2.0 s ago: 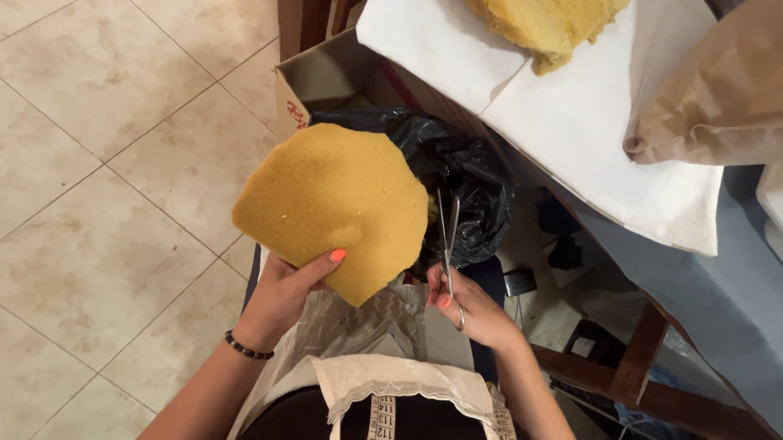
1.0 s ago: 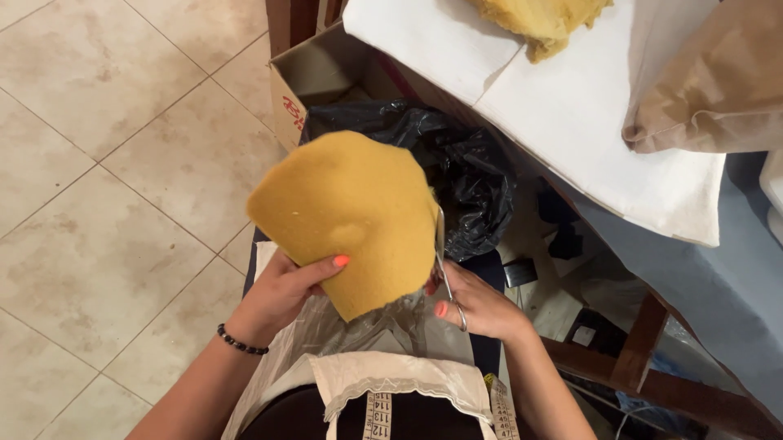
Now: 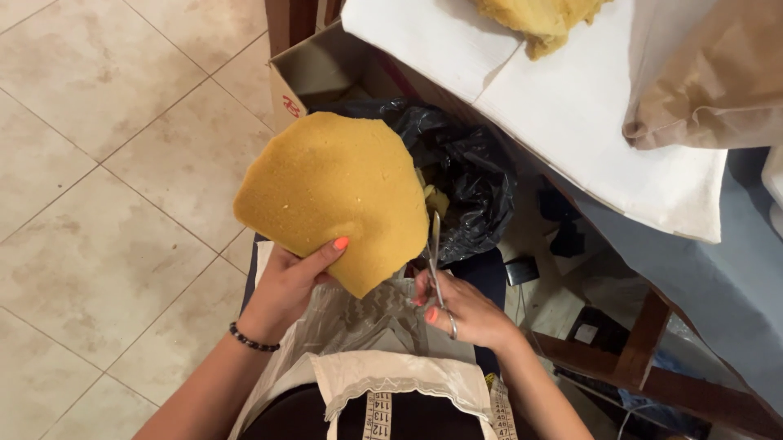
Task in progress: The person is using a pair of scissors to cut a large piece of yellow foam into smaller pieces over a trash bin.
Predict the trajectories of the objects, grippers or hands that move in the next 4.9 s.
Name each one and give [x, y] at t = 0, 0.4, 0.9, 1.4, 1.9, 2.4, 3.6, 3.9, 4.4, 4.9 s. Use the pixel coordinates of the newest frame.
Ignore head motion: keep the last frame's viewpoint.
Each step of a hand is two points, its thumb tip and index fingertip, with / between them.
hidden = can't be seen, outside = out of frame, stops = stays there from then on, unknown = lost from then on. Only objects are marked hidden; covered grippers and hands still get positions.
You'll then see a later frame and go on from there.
rounded yellow foam piece: [334, 199] [345, 191] [334, 183] [353, 190] [358, 211] [347, 196] [354, 209] [362, 203] [345, 198] [354, 198]
metal scissors: [436, 271] [430, 246] [439, 258] [432, 247] [438, 261] [429, 236] [432, 260] [424, 240] [437, 255] [419, 242]
left hand: [347, 240]/[342, 222] [361, 229]/[354, 216] [357, 223]/[346, 206] [383, 234]/[369, 219] [377, 257]/[362, 231] [365, 235]/[355, 219] [352, 261]/[333, 214] [371, 257]/[354, 216] [348, 250]/[331, 206] [363, 248]/[344, 208]
right hand: [423, 312]/[416, 292] [410, 283]/[413, 290] [424, 304]/[420, 282] [409, 273]/[413, 290] [416, 296]/[429, 278] [410, 270]/[414, 278] [415, 305]/[425, 288] [397, 276]/[418, 281] [443, 297]/[415, 295] [399, 270]/[400, 281]

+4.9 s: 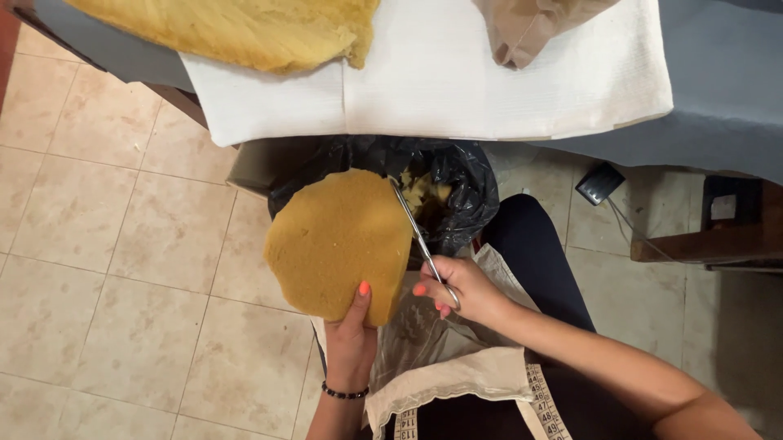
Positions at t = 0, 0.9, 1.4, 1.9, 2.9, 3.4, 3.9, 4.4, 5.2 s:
rounded yellow foam piece: [339, 246] [345, 258] [357, 264] [343, 265] [364, 271] [355, 263] [361, 255] [353, 283] [372, 299]
metal scissors: [423, 246] [431, 240] [430, 246] [447, 242] [442, 259] [445, 243] [428, 239] [456, 246] [466, 235]
left hand: [363, 286]/[341, 255] [359, 299]/[341, 265] [364, 303]/[356, 272] [349, 305]/[342, 271] [360, 307]/[363, 276] [349, 299]/[349, 266] [365, 293]/[360, 257] [333, 306]/[320, 285] [353, 363]/[349, 304]
right hand: [418, 280]/[425, 289] [429, 286]/[445, 280] [426, 295]/[451, 271] [452, 281]/[451, 278] [448, 302]/[453, 284] [443, 291]/[458, 277] [420, 286]/[445, 277] [465, 291]/[438, 277] [445, 285]/[475, 282]

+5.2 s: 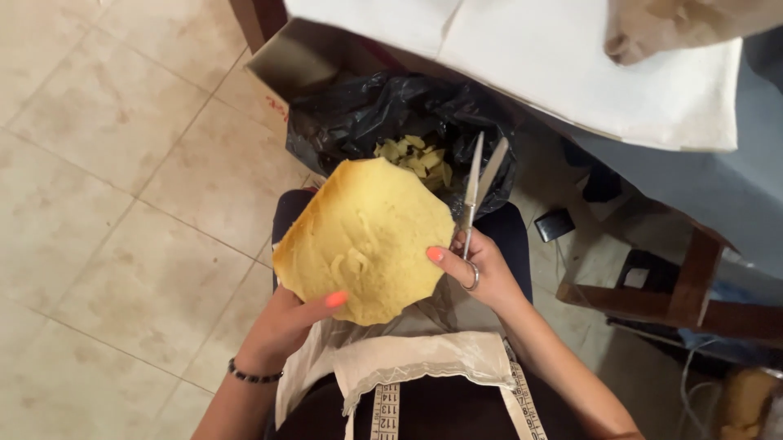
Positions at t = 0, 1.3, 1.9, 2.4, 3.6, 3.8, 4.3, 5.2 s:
rounded yellow foam piece: [365, 241] [358, 216] [358, 219] [367, 236] [362, 203] [358, 199] [361, 205] [344, 204]
metal scissors: [471, 210] [453, 237] [445, 215] [445, 226] [446, 222] [443, 216] [442, 227] [434, 231]
left hand: [339, 292]/[340, 238] [343, 253]/[337, 221] [346, 250]/[337, 222] [348, 261]/[346, 232] [348, 242]/[347, 223] [348, 235]/[342, 218] [354, 245]/[346, 221] [342, 238]/[329, 217]
right hand: [436, 250]/[463, 256] [431, 274]/[446, 248] [430, 257]/[445, 262] [428, 275]/[451, 250] [431, 264]/[439, 260] [427, 254]/[438, 260] [420, 270]/[449, 247] [420, 272]/[429, 271]

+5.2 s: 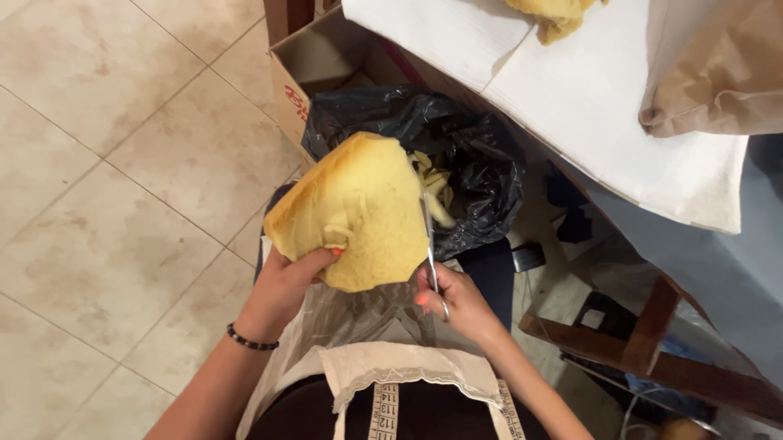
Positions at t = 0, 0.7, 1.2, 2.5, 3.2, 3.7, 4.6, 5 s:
rounded yellow foam piece: [351, 215] [349, 205] [357, 226] [386, 235] [359, 223] [345, 218] [359, 227] [370, 254]
metal scissors: [432, 254] [426, 238] [430, 260] [476, 234] [427, 248] [429, 240] [437, 238] [439, 259]
left hand: [344, 250]/[332, 226] [335, 244]/[322, 211] [336, 259]/[336, 235] [316, 283]/[338, 233] [349, 250]/[322, 209] [331, 244]/[313, 205] [344, 242]/[329, 207] [357, 266]/[351, 229]
right hand: [413, 294]/[420, 294] [415, 272]/[423, 282] [412, 307]/[429, 268] [434, 271]/[434, 274] [408, 287]/[413, 281] [412, 284]/[425, 284] [420, 283]/[433, 281] [424, 307]/[442, 277]

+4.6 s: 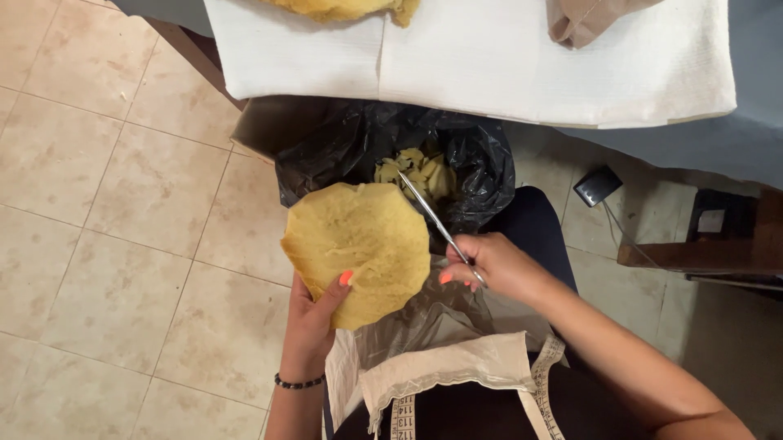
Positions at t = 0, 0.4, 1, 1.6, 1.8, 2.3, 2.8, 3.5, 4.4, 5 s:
rounded yellow foam piece: [357, 252] [375, 273] [357, 254] [362, 242] [352, 244] [372, 263] [365, 258] [360, 240] [354, 234] [326, 231]
metal scissors: [442, 229] [449, 248] [455, 231] [433, 227] [438, 219] [434, 240] [443, 227] [430, 230] [430, 226] [453, 229]
left hand: [346, 272]/[326, 244] [365, 290]/[352, 256] [344, 274]/[330, 244] [357, 264]/[340, 239] [347, 265]/[327, 238] [366, 283]/[354, 254] [351, 275]/[340, 246] [353, 260]/[343, 235] [350, 257]/[332, 233] [328, 256]/[304, 233]
right hand: [439, 278]/[455, 270] [447, 302]/[463, 263] [452, 275]/[464, 258] [420, 276]/[441, 272] [438, 272]/[451, 260] [437, 296]/[462, 265] [444, 272]/[458, 262] [419, 275]/[439, 270] [421, 273]/[440, 270] [439, 287]/[451, 279]

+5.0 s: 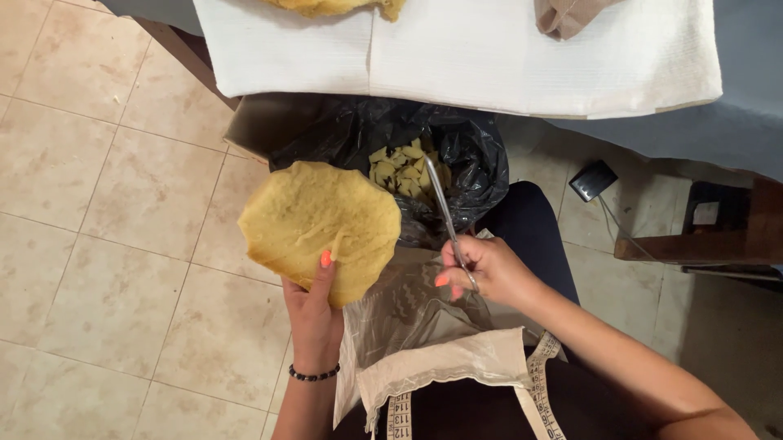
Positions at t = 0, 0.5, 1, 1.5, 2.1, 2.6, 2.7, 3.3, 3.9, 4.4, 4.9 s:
rounded yellow foam piece: [322, 229] [345, 234] [329, 227] [342, 229] [316, 229] [371, 253] [375, 267] [362, 260] [349, 252] [356, 253] [331, 246]
metal scissors: [449, 225] [436, 249] [442, 228] [425, 238] [450, 244] [467, 211] [464, 211] [454, 234] [463, 238] [446, 224] [455, 239]
left hand: [324, 253]/[300, 231] [349, 260]/[325, 234] [336, 250]/[316, 227] [359, 254]/[339, 228] [319, 260]/[304, 238] [361, 310]/[335, 262] [339, 316]/[307, 261] [342, 282]/[309, 236] [329, 275]/[299, 234] [340, 271]/[309, 231] [316, 271]/[286, 239]
right hand: [435, 283]/[448, 275] [431, 302]/[445, 270] [433, 273]/[444, 265] [414, 288]/[433, 273] [454, 277]/[440, 288] [443, 265]/[447, 252] [448, 266]/[449, 250] [444, 285]/[459, 254] [460, 290]/[465, 254] [449, 272]/[462, 266] [463, 284]/[467, 278]

